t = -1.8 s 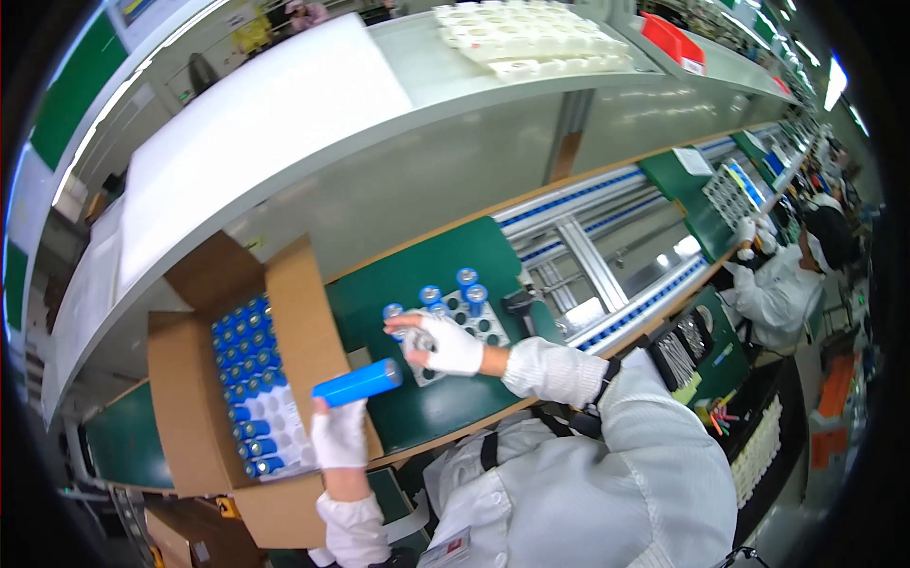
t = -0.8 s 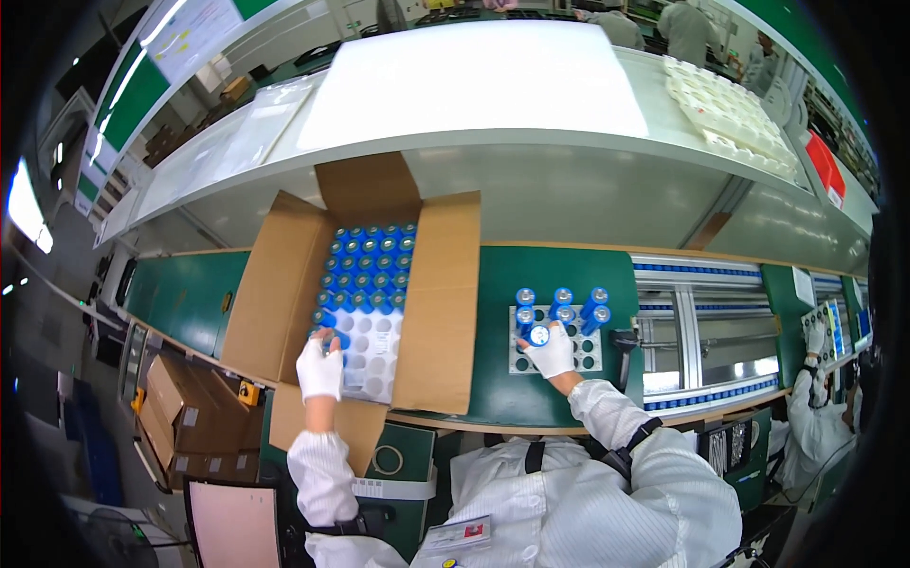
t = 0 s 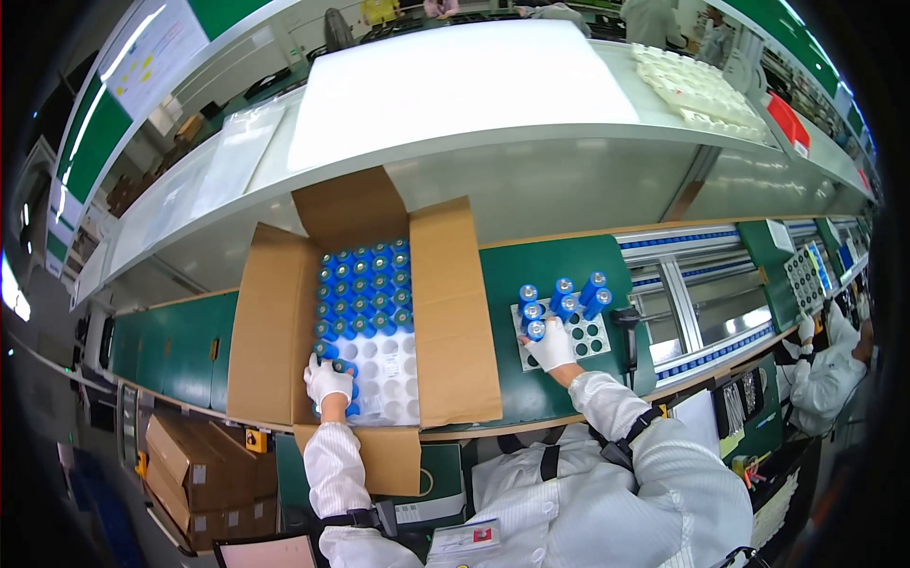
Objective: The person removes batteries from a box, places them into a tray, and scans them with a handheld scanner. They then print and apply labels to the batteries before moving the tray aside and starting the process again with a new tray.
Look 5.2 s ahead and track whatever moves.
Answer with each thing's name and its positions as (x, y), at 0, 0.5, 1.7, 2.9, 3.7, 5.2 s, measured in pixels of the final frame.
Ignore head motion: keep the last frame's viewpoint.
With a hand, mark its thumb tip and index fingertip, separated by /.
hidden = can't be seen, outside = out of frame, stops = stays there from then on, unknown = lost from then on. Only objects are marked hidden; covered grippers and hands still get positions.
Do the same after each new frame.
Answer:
blue cylindrical battery: (343, 368) (330, 364) (573, 332) stops
blue cylindrical battery: (347, 387) (347, 387) (342, 391) (404, 365) (613, 326) (597, 314)
blue cylindrical battery: (351, 407) (351, 407) (351, 407) hidden hidden (384, 387)
left hand: (350, 374)/(331, 365) (311, 371)/(301, 365) (341, 403)/(319, 386) (359, 379)/(379, 358) (366, 380)/(351, 365) (360, 414)/(366, 394)
right hand: (521, 340)/(545, 322) (525, 344)/(549, 324) (566, 340)/(579, 324) (565, 340)/(578, 305) (608, 331)/(624, 319) (587, 311)/(610, 294)

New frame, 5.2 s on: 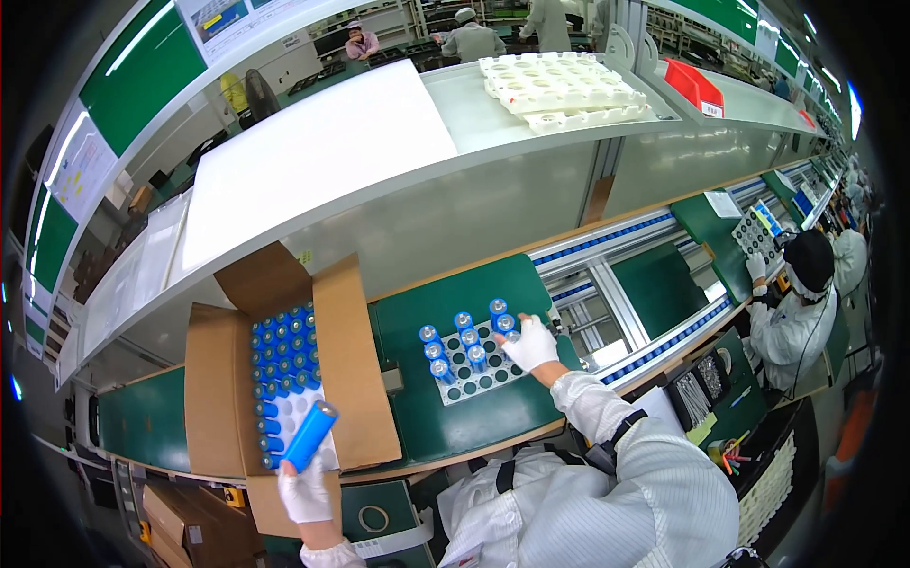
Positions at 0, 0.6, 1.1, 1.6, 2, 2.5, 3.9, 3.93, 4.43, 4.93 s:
blue cylindrical battery: (309, 436) (438, 419) (467, 411) (463, 394) (457, 388) (455, 380) (452, 385) stops
blue cylindrical battery: (266, 409) (266, 409) (266, 409) (266, 409) (266, 409) (266, 409) (251, 405) (250, 406) (396, 423) (498, 380)
left hand: (281, 461)/(292, 444) (398, 436)/(423, 424) (436, 426)/(460, 416) (467, 436)/(462, 431) (290, 445)/(286, 438) (284, 444)/(260, 432) (254, 409)/(239, 401) (255, 411)/(239, 403) (351, 430)/(374, 419) (281, 416)/(273, 411)
right hand: (498, 339)/(523, 316) (500, 327)/(517, 322) (471, 418)/(464, 389) (460, 400)/(469, 382) (457, 401)/(457, 377) (454, 391)/(471, 378) (464, 394)/(477, 378) (459, 394)/(470, 377) (399, 442)/(390, 398) (491, 394)/(500, 371)

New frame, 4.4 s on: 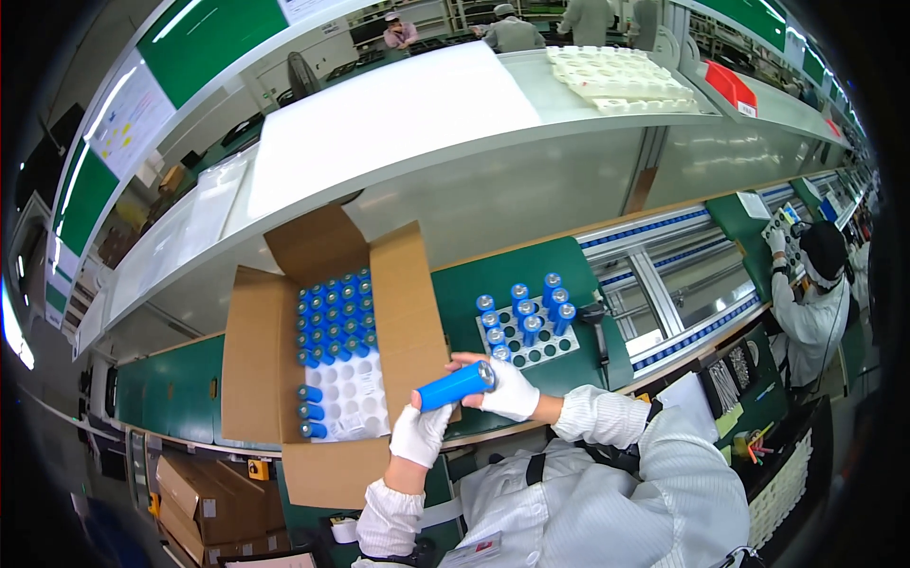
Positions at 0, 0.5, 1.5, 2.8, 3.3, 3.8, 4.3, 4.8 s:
blue cylindrical battery: (455, 386) (550, 352) (543, 346) stops
blue cylindrical battery: (309, 393) (310, 393) (311, 393) (411, 356) (534, 342) (588, 333) (581, 332) (572, 333)
left hand: (411, 391)/(431, 383) (327, 380)/(319, 376) (316, 391)/(302, 394) (365, 360)/(387, 351) (483, 343)/(507, 342) (376, 349)/(363, 336) (323, 411)/(305, 408) (286, 405)/(270, 404)
right hand: (463, 402)/(455, 358) (544, 364)/(554, 343) (530, 353)/(547, 334) (536, 354)/(544, 331) (535, 361)/(540, 318) (582, 342)/(594, 323) (576, 339)/(584, 323) (567, 342)/(573, 329)

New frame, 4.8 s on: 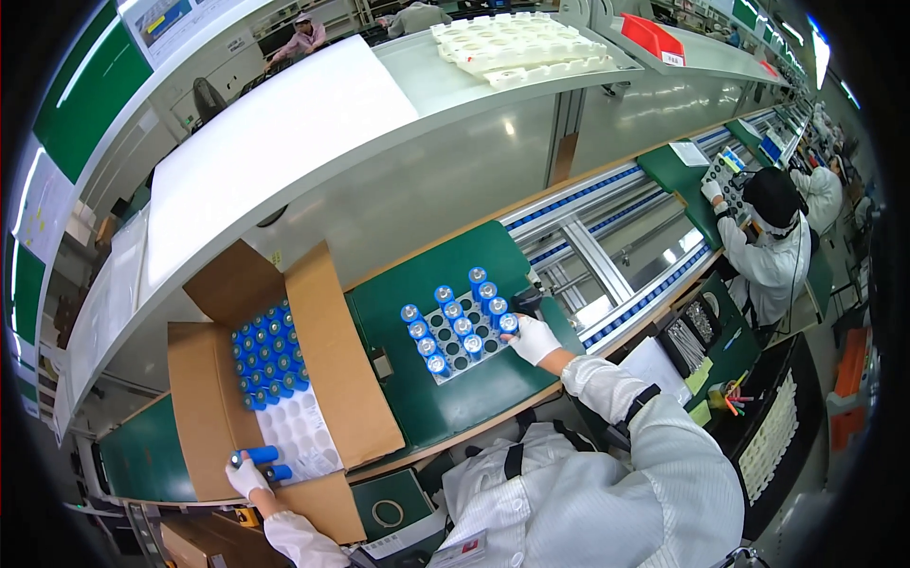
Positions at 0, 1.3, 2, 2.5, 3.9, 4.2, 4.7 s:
blue cylindrical battery: (256, 456) (416, 307) (417, 306) (418, 301) (426, 307) stops
blue cylindrical battery: (277, 473) (277, 473) (277, 473) (277, 473) (277, 473) (278, 473) (248, 460)
black handheld barcode scanner: (528, 301) (523, 314) (474, 358) (494, 347) (477, 343) (459, 349) (450, 360)
left hand: (248, 453)/(234, 455) (403, 275)/(413, 291) (391, 279)/(417, 286) (425, 296)/(409, 284) (273, 418)/(258, 418) (292, 475)/(272, 469) (229, 460)/(233, 452)
right hand: (504, 335)/(509, 320) (525, 335)/(525, 325) (487, 380)/(491, 361) (501, 369)/(501, 355) (481, 363)/(481, 352) (468, 368)/(463, 356) (456, 380)/(452, 368)

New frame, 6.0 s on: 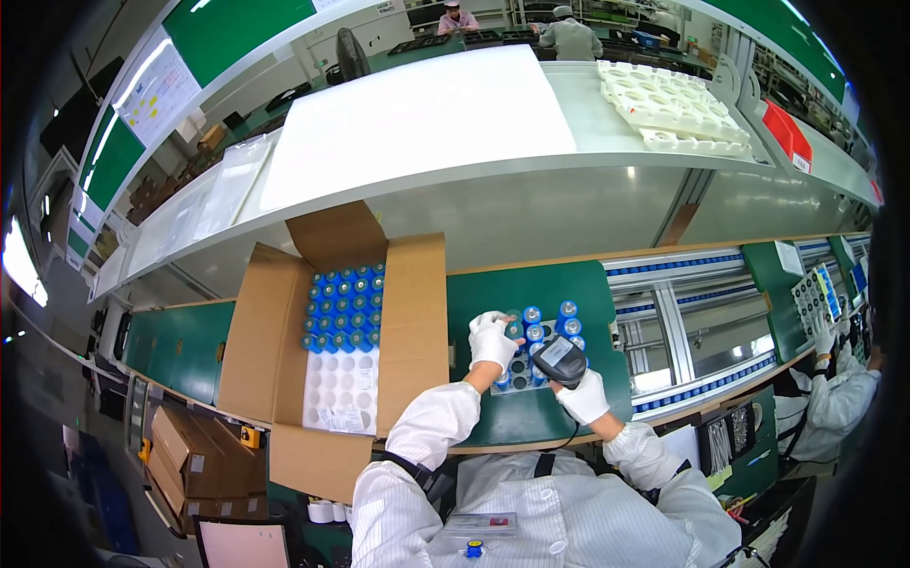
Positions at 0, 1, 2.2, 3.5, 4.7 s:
blue cylindrical battery: (370, 341) hidden hidden (466, 319) (515, 355)
black handheld barcode scanner: (560, 361) (550, 312) (579, 348) (504, 382) hidden
left hand: (520, 342)/(510, 322) (519, 328)/(510, 314) (396, 293)/(382, 288) (458, 281)/(468, 296) (520, 368)/(505, 353)
right hand: (551, 384)/(554, 372) (545, 336)/(542, 328) (566, 373)/(570, 366) (507, 403)/(523, 387) unknown

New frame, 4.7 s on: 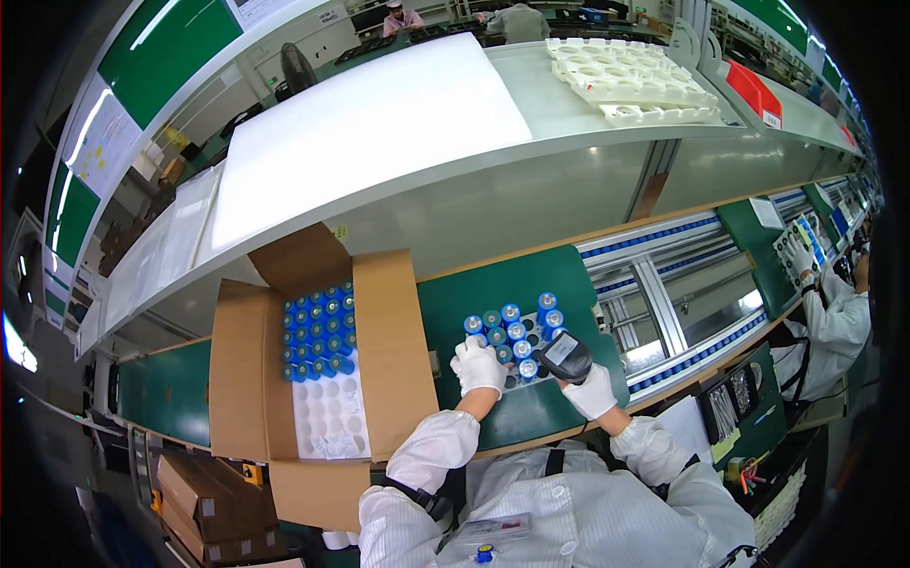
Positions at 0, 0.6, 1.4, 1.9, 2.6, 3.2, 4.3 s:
blue cylindrical battery: (341, 365) (334, 345) (353, 343) (464, 345) (508, 378) stops
blue cylindrical battery: (324, 368) (324, 368) (324, 368) (324, 368) (324, 368) (324, 368) (303, 350)
black handheld barcode scanner: hidden (563, 352) (518, 370) (514, 399) (559, 363) (556, 352) (541, 368)
left hand: (509, 367)/(492, 354) (349, 345)/(334, 340) (322, 317)/(338, 323) (446, 306)/(462, 316) (517, 388)/(501, 370) (522, 390)/(504, 380) (275, 335)/(290, 326)

